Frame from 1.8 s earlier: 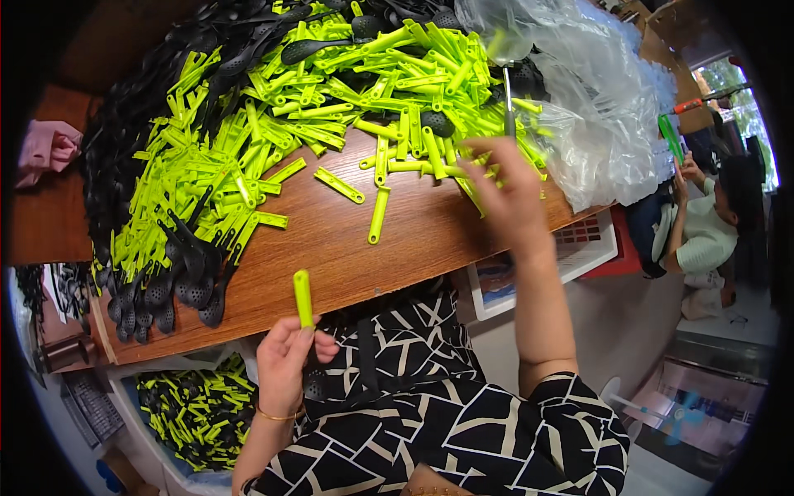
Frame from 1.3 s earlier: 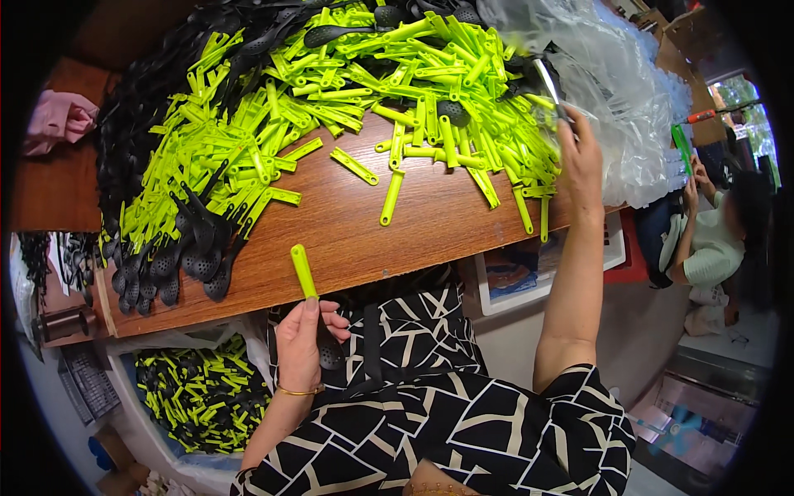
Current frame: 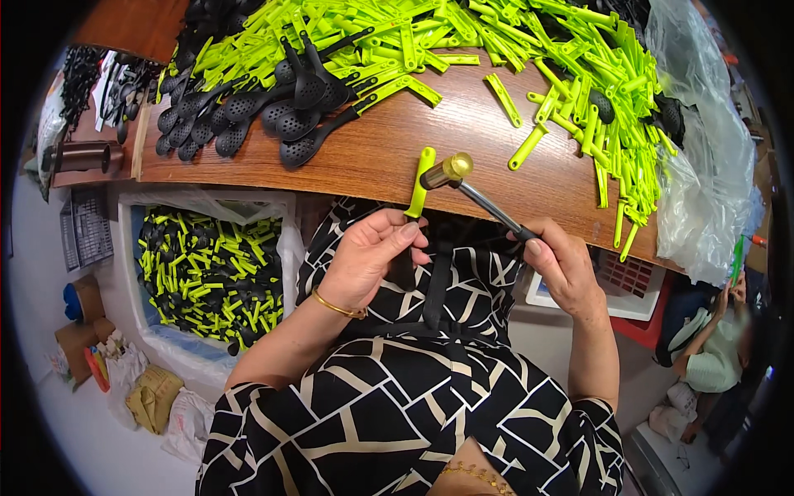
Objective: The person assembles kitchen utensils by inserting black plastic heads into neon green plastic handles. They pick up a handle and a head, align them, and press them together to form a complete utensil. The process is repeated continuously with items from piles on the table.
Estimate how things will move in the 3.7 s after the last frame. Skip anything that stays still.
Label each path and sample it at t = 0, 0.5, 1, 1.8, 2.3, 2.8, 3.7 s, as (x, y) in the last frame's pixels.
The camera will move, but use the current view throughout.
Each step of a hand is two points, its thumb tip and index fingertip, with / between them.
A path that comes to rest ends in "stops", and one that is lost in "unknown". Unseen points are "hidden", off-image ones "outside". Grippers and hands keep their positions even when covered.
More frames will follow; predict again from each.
black slotted spoon with green handle: (414, 213) (418, 204) (314, 238) hidden hidden hidden hidden
small brass-headed hammer: (486, 205) (472, 219) (643, 124) (657, 126) stops
black slotted spoon head: outside outside outside outside outside (524, 87) (487, 123)
neon green handle piece: (527, 146) (527, 146) (527, 146) (555, 141) (550, 105) (585, 118) (570, 134)
left hand: (409, 224)/(421, 221) (416, 220)/(420, 217) (325, 236)/(330, 233) (399, 61)/(416, 37) outside (524, 96)/(532, 95) (496, 136)/(498, 124)
right hand: (525, 247)/(518, 235) (518, 248)/(533, 243) (638, 164)/(630, 153) (551, 121)/(557, 118) (539, 122)/(545, 104) (560, 133)/(559, 112) (545, 148)/(557, 133)

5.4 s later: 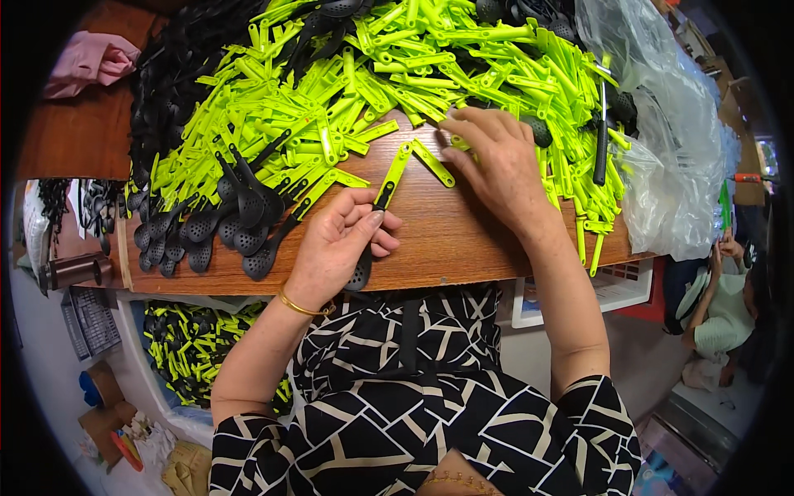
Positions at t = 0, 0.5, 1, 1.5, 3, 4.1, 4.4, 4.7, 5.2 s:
black slotted spoon head: (368, 242) (355, 241) (369, 247) (374, 260) (383, 318) (373, 325) (307, 341) (260, 364) hidden
neon green handle piece: (395, 174) (372, 169) (381, 166) (393, 179) (387, 257) (391, 265) (329, 289) (257, 329) hidden
neon green handle piece: hidden hidden (391, 167) (401, 179) (390, 256) (392, 265) (330, 289) (258, 328) hidden
neon green handle piece: (348, 180) (348, 180) (348, 180) (348, 180) (348, 180) (348, 180) (348, 180) (364, 177) (394, 185)
left hand: (380, 213)/(387, 201) (364, 211)/(370, 196) (383, 211)/(387, 191) (391, 221)/(395, 203) (391, 297)/(407, 302) (386, 299)/(390, 282) (327, 321)/(320, 302) (263, 348)/(260, 344) (293, 325)/(292, 321)
right hand: (449, 154)/(451, 131) (397, 144)/(383, 131) (394, 186)/(387, 133) (399, 192)/(392, 143) (388, 289)/(381, 224) (393, 278)/(384, 230) (386, 223)/(380, 193) (385, 183)/(379, 170) (415, 195)/(422, 184)

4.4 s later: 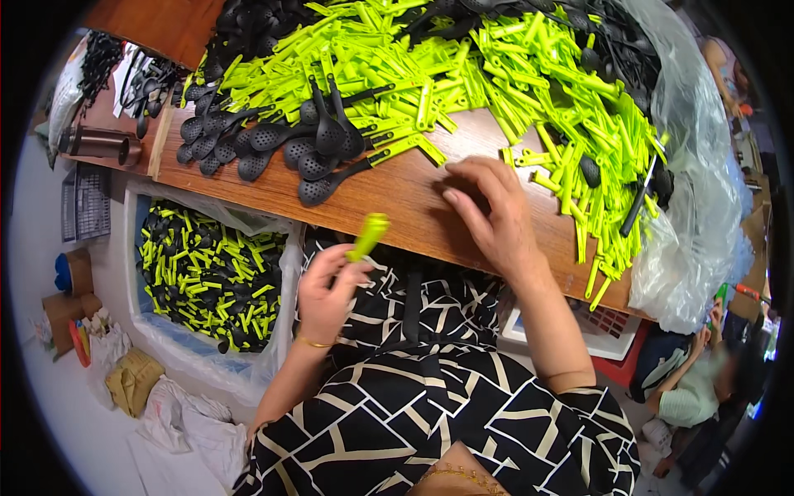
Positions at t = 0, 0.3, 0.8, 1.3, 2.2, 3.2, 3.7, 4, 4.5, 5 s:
black slotted spoon head: (340, 275) (258, 292) hidden hidden hidden hidden hidden hidden hidden hidden
neon green handle piece: (367, 237) (263, 256) hidden hidden hidden hidden hidden hidden hidden hidden
neon green handle piece: (368, 237) (264, 256) hidden hidden hidden hidden hidden hidden hidden hidden
neon green handle piece: (509, 161) hidden hidden hidden (478, 201) (537, 227) (497, 240) (492, 240) (490, 238) (453, 265)
neon green handle piece: (431, 149) (444, 150) (466, 168) (460, 172) (446, 181) stops
black slotted spoon head: hidden hidden hidden hidden (492, 5) (452, 239) (439, 256) (438, 255) (421, 273) (403, 292)
left hand: (355, 266)/(354, 246) (262, 276)/(260, 271) (294, 265)/(294, 261) (270, 237)/(269, 239) (491, 14)/outside (455, 241)/(464, 225) (448, 259)/(457, 240) (444, 261)/(451, 244) unknown
right hand: (452, 196)/(457, 168) (459, 162)/(458, 149) (479, 183)/(489, 176) (457, 123)/(440, 110) (490, 214)/(484, 193) (526, 232)/(540, 212) (489, 244)/(499, 221) (485, 247)/(488, 226) (481, 244)/(484, 226) (446, 276)/(449, 256)

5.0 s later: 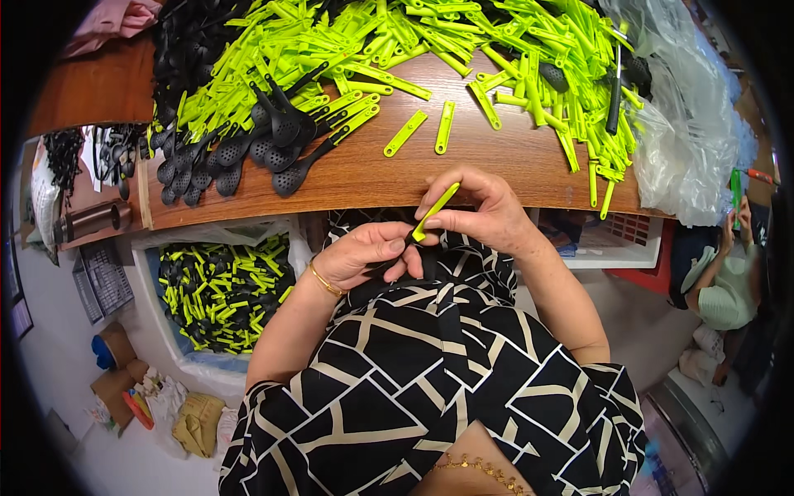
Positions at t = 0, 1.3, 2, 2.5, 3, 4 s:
neon green handle piece: (435, 211) (410, 191) (410, 171) (416, 178) (401, 191) hidden
black slotted spoon head: (398, 252) (390, 245) (397, 232) (396, 227) (371, 226) hidden
neon green handle piece: (444, 128) (461, 129) (412, 170) (419, 177) (402, 190) hidden
left hand: (402, 238)/(430, 240) (402, 227)/(407, 215) (405, 200)/(409, 189) (407, 206)/(409, 195) (387, 213)/(390, 199) (303, 269)/(297, 269)
right hand: (432, 223)/(428, 203) (475, 139)/(459, 121) (418, 178)/(413, 139) (417, 181)/(420, 142) (403, 201)/(401, 184) (456, 44)/(455, 32)

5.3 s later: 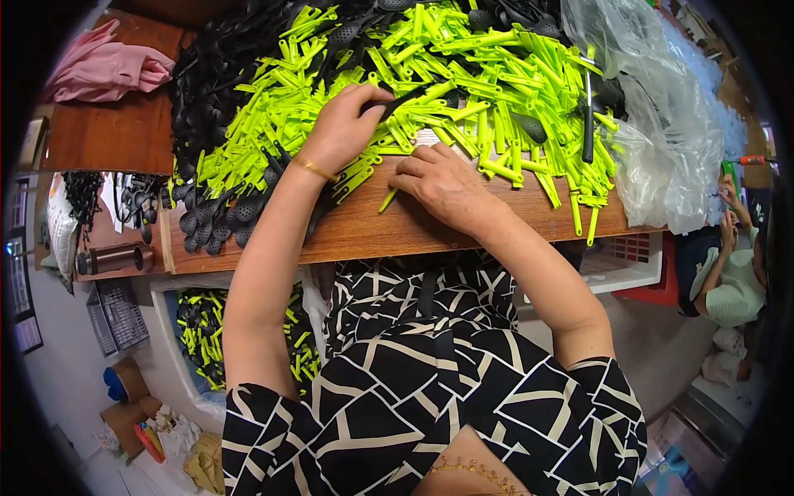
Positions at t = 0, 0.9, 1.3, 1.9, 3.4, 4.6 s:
black slotted spoon head: (383, 108) (396, 199) (397, 200) (409, 218) (415, 248) (390, 271)
neon green handle piece: hidden (434, 156) (444, 148) (437, 167) (438, 211) (407, 246)
left hand: (381, 107)/(383, 100) (406, 200)/(410, 172) (408, 200)/(412, 173) (407, 217)/(418, 198) (424, 245)/(427, 227) (405, 263)/(406, 254)
right hand: (413, 187)/(401, 178) (424, 173)/(423, 149) (432, 166)/(429, 140) (425, 189)/(427, 165) (453, 229)/(449, 216) (420, 256)/(418, 244)

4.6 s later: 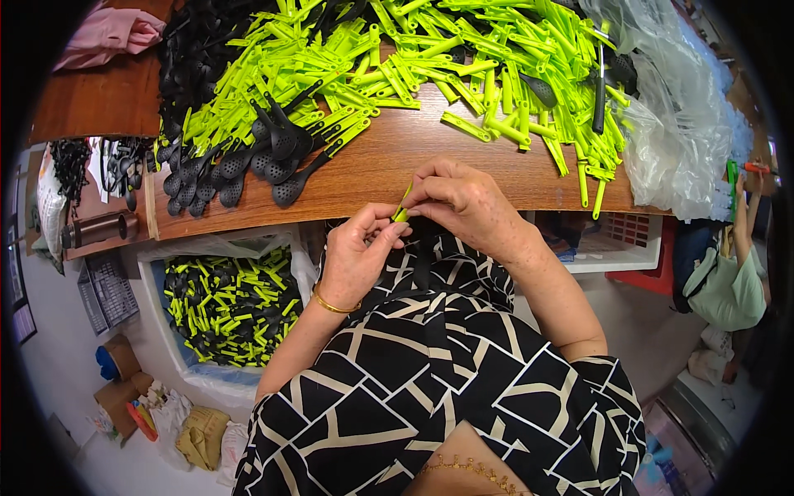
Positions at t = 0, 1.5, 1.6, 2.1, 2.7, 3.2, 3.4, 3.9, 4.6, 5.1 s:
black slotted spoon head: (383, 232) (376, 237) (362, 251) hidden hidden hidden hidden hidden hidden hidden
neon green handle piece: (403, 205) (385, 199) (371, 213) hidden hidden hidden hidden hidden hidden hidden
black slotted spoon head: hidden hidden hidden hidden outside outside outside (404, 104) (417, 191) (416, 198)
neon green handle piece: (465, 125) (465, 125) (465, 125) (445, 127) (443, 129) (445, 129) (443, 128) (445, 142) (479, 179) (460, 186)
left hand: (400, 224)/(401, 214) (381, 226)/(390, 220) (365, 237)/(369, 228) (307, 309)/(301, 308) (268, 99)/(262, 84) outside (370, 9)/outside (425, 121)/(425, 107) (421, 205)/(437, 190) (422, 202)/(430, 180)
right hand: (417, 215)/(415, 202) (384, 217)/(373, 162) (395, 211)/(387, 158) (448, 132)/(448, 124) (447, 134)/(445, 125) (448, 134)/(445, 124) (445, 133)/(444, 124) (445, 149)/(437, 139) (473, 194)/(463, 182) (467, 195)/(465, 180)

